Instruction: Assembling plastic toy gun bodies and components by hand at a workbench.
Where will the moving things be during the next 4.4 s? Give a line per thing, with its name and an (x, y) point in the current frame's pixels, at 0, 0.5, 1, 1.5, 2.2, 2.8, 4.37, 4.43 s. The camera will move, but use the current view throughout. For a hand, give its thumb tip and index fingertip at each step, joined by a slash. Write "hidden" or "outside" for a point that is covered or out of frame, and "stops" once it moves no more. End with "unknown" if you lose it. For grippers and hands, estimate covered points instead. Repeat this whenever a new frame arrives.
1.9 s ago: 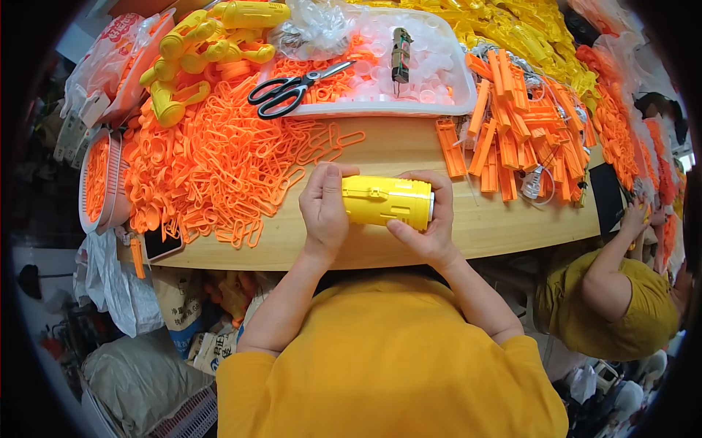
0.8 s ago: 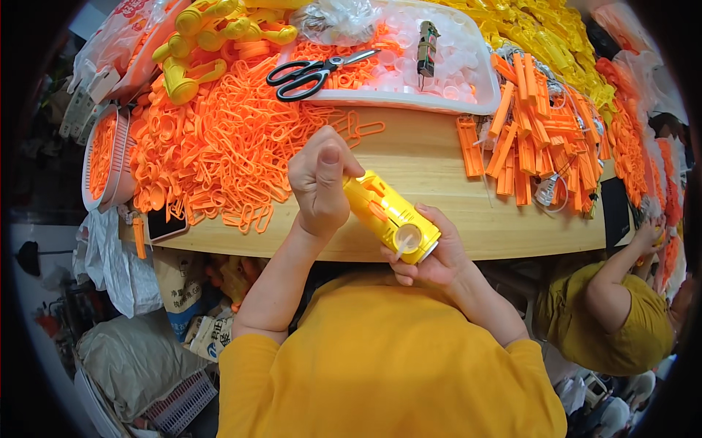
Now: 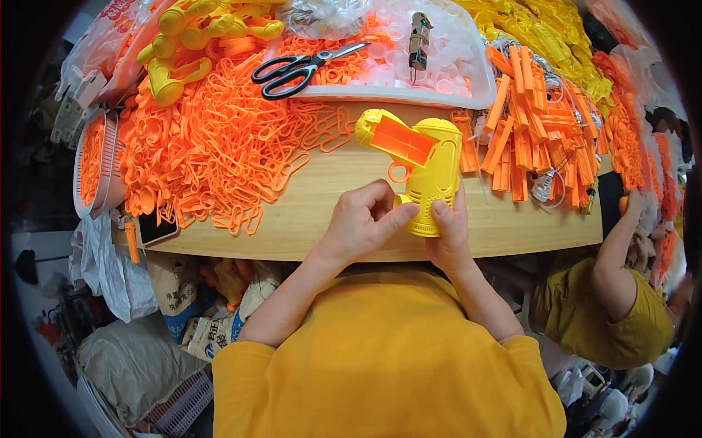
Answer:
yellow toy gun body: (432, 174) (410, 173) (361, 184) (383, 189) (378, 179) stops
pair of yellow toy gun bodies: (195, 15) (195, 15) (195, 15) (195, 15) (194, 5) outside outside outside
left hand: (411, 210)/(387, 213) (389, 189)/(363, 177) (263, 136)/(293, 162) (293, 159)/(321, 183) (222, 31)/(231, 13) outside (244, 30)/(240, 25) (233, 42)/(230, 36)
right hand: (438, 201)/(436, 168) (432, 182)/(402, 182) (388, 232)/(397, 171) (370, 206)/(407, 149) (367, 180)/(380, 149) (361, 184)/(371, 152) (364, 181)/(373, 148) (364, 179)/(373, 149)

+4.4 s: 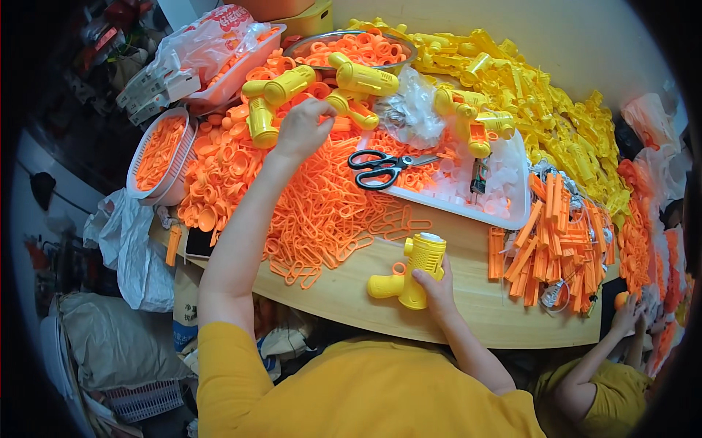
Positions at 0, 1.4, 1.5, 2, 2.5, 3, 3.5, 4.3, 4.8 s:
yellow toy gun body: (421, 272) (421, 271) (421, 272) (442, 270) (458, 287) (413, 307) (403, 325) (406, 325) (396, 319)
large orange ring: hidden (314, 135) (313, 135) (367, 258) (376, 277) (395, 283) (382, 314) hidden hidden
left hand: (335, 117)/(333, 110) (312, 130)/(308, 127) (313, 129)/(307, 126) (367, 254)/(347, 255) (370, 294)/(390, 266) (399, 292)/(410, 266) (393, 290)/(406, 289) (397, 308)/(419, 290) (394, 259)/(404, 266)
right hand: (414, 271)/(424, 246) (415, 271)/(424, 247) (415, 271)/(424, 247) (437, 271)/(445, 244) (454, 283)/(457, 259) (401, 324)/(400, 286) (391, 338)/(389, 306) (391, 344)/(387, 308) (397, 331)/(382, 296)

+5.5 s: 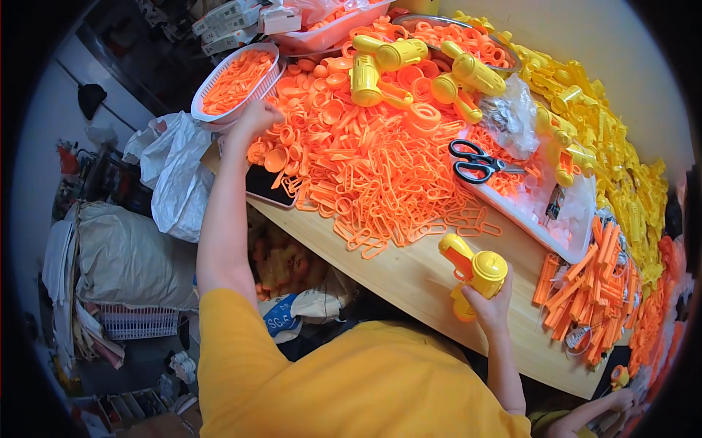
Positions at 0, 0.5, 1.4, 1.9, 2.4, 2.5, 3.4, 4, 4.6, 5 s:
yellow toy gun body: (483, 277) (483, 276) (467, 277) (460, 294) (446, 304) (446, 303) (457, 287) (471, 287) (476, 296) (463, 306)
large orange ring: hidden hidden hidden hidden hidden hidden hidden hidden (458, 329) (446, 339)
large orange dome cap: hidden hidden (323, 162) hidden hidden hidden (456, 280) (482, 267) (490, 273) (478, 272)
small orange cap: hidden hidden hidden hidden hidden hidden hidden (389, 171) (444, 240) (429, 259)
left hand: (281, 117)/(279, 116) (280, 167)/(277, 165) (314, 134)/(318, 138) (505, 260)/(484, 263) (478, 274)/(460, 275) (476, 271)/(461, 274) (330, 123)/(325, 115) (380, 159)/(388, 167) (447, 237)/(448, 233) (443, 238)/(436, 244)
right hand: (462, 290)/(486, 263) (463, 289)/(486, 262) (449, 291)/(476, 262) (435, 292)/(457, 268) (424, 299)/(450, 280) (423, 297)/(449, 278) (435, 292)/(466, 264) (457, 282)/(481, 258) (469, 286)/(485, 268) (469, 288)/(464, 272)

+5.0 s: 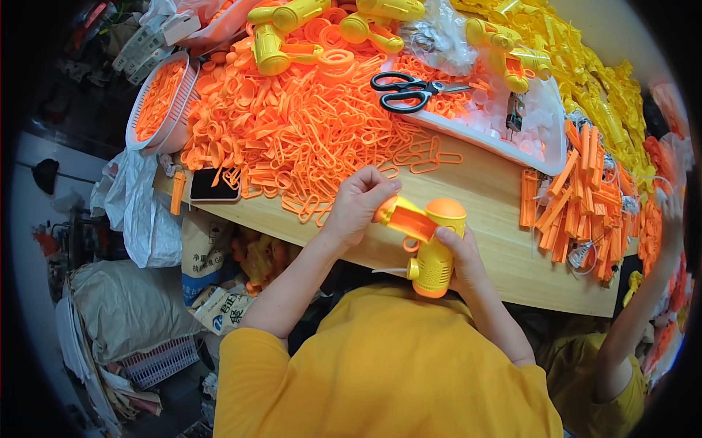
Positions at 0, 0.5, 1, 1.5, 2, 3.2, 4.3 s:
yellow toy gun body: (438, 251) (424, 255) (432, 245) (444, 224) (430, 244) (428, 238) (465, 224)
large orange ring: (429, 291) (423, 298) (423, 285) (434, 262) (447, 274) (443, 280) (461, 266)
large orange dome cap: (445, 209) (427, 210) (442, 202) hidden hidden hidden hidden
small orange cap: (385, 209) (388, 203) (390, 197) (402, 179) (363, 235) hidden (422, 188)
narrow orange trim piece: hidden hidden hidden (265, 88) (446, 218) (437, 216) hidden
left hand: (394, 182)/(388, 190) (389, 187)/(387, 198) (273, 84)/(263, 82) (266, 89)/(261, 84) (443, 213)/(446, 207) (423, 186)/(428, 175) (225, 78)/(217, 70)
right hand: (437, 229)/(431, 213) (425, 226)/(409, 222) (453, 212)/(422, 212) (468, 210)/(439, 202) (461, 206)/(408, 220) (447, 224)/(423, 206) (494, 219)/(461, 204)

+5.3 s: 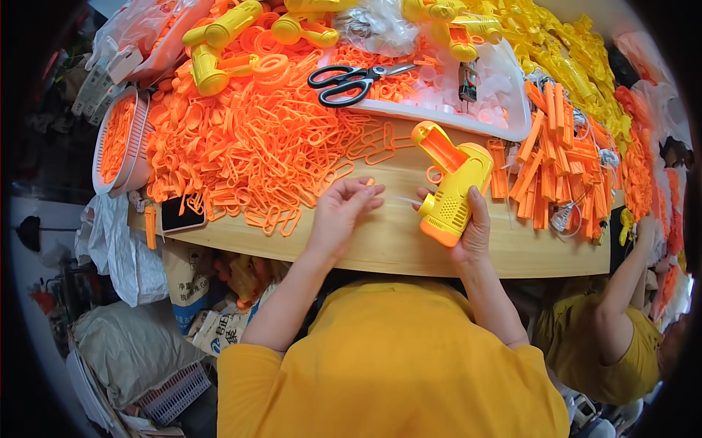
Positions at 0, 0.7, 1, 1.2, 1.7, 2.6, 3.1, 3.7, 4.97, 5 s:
yellow toy gun body: (456, 194) (450, 196) (444, 195) (445, 195) (409, 203) (386, 207) stops
large orange ring: (439, 233) (433, 240) (423, 235) (420, 233) (361, 224) (346, 217) (345, 218) stops
large orange dome cap: (482, 150) (471, 151) (469, 150) (470, 153) (455, 185) (424, 199) stops
small orange cap: (421, 130) (412, 129) (409, 127) (415, 128) (420, 171) (425, 251) stops
narrow orange trim piece: hidden hidden hidden hidden (415, 187) (389, 186) stops
small orange ring: (369, 183) (414, 205) (409, 205) (409, 203) (392, 215) (365, 235) stops
clear plastic bag of labels: (375, 26) (375, 26) (375, 26) (375, 26) (375, 26) (371, 13) (369, 11) (369, 17) (376, 29) (376, 29)
left hand: (366, 186)/(367, 189) (429, 231)/(413, 190) (441, 249)/(411, 195) (439, 245)/(409, 194) (353, 195)/(388, 198) (349, 196)/(344, 199) (349, 199)/(344, 203) (307, 158)/(298, 152) (241, 86)/(243, 76) (241, 85)/(242, 75)
right hand: (475, 184)/(447, 170) (461, 188)/(432, 171) (455, 187)/(429, 175) (455, 185)/(431, 176) (444, 213)/(473, 177) (390, 18)/outside (357, 32)/(354, 24) (383, 15)/(386, 12) (414, 42)/(407, 41) (414, 44)/(407, 44)

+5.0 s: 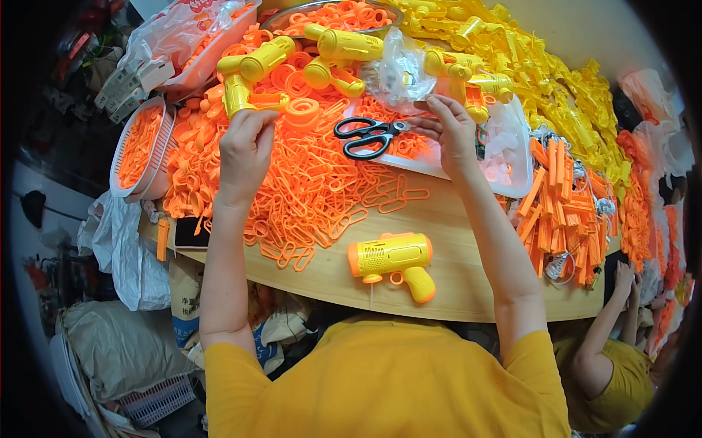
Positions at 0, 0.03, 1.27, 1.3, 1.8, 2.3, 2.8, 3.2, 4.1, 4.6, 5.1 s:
yellow toy gun body: (393, 255) (393, 255) (393, 255) (393, 255) (393, 255) (412, 254) (406, 251) (396, 254) (404, 279) (399, 258) (410, 254)
large orange dome cap: (429, 249) (429, 249) hidden hidden hidden hidden hidden hidden (394, 277) (372, 265) (374, 263)
small orange cap: (426, 297) (426, 297) (426, 297) (426, 297) (426, 297) (425, 299) (423, 299) (422, 301) (435, 328) (388, 309) (390, 308)
small orange ring: (372, 279) (372, 279) (372, 279) (372, 279) hidden hidden hidden (372, 282) hidden hidden (434, 268)
orange oval frame: hidden hidden (396, 229) (396, 230) (404, 242) (409, 253) (405, 254) (398, 257) hidden hidden hidden
small silver label: (421, 105) (421, 107) (396, 230) (397, 231) (406, 243) (411, 252) (406, 254) (400, 258) hidden hidden hidden
left hand: (273, 127)/(276, 117) (273, 126)/(275, 116) (374, 229)/(379, 218) (374, 229)/(379, 218) (388, 248)/(393, 231) (402, 259)/(410, 246) (392, 263)/(398, 250) (389, 259)/(391, 233) (404, 282)/(399, 247) (386, 211)/(382, 203) (373, 212)/(379, 204)
right hand: (433, 101)/(427, 98) (433, 103)/(426, 101) (416, 234)/(409, 219) (416, 234)/(409, 219) (424, 238)/(424, 229) (430, 248)/(424, 233) (414, 251)/(417, 233) (413, 253)/(416, 236) (410, 297)/(403, 245) (421, 275)/(409, 223) (404, 77)/(412, 68)

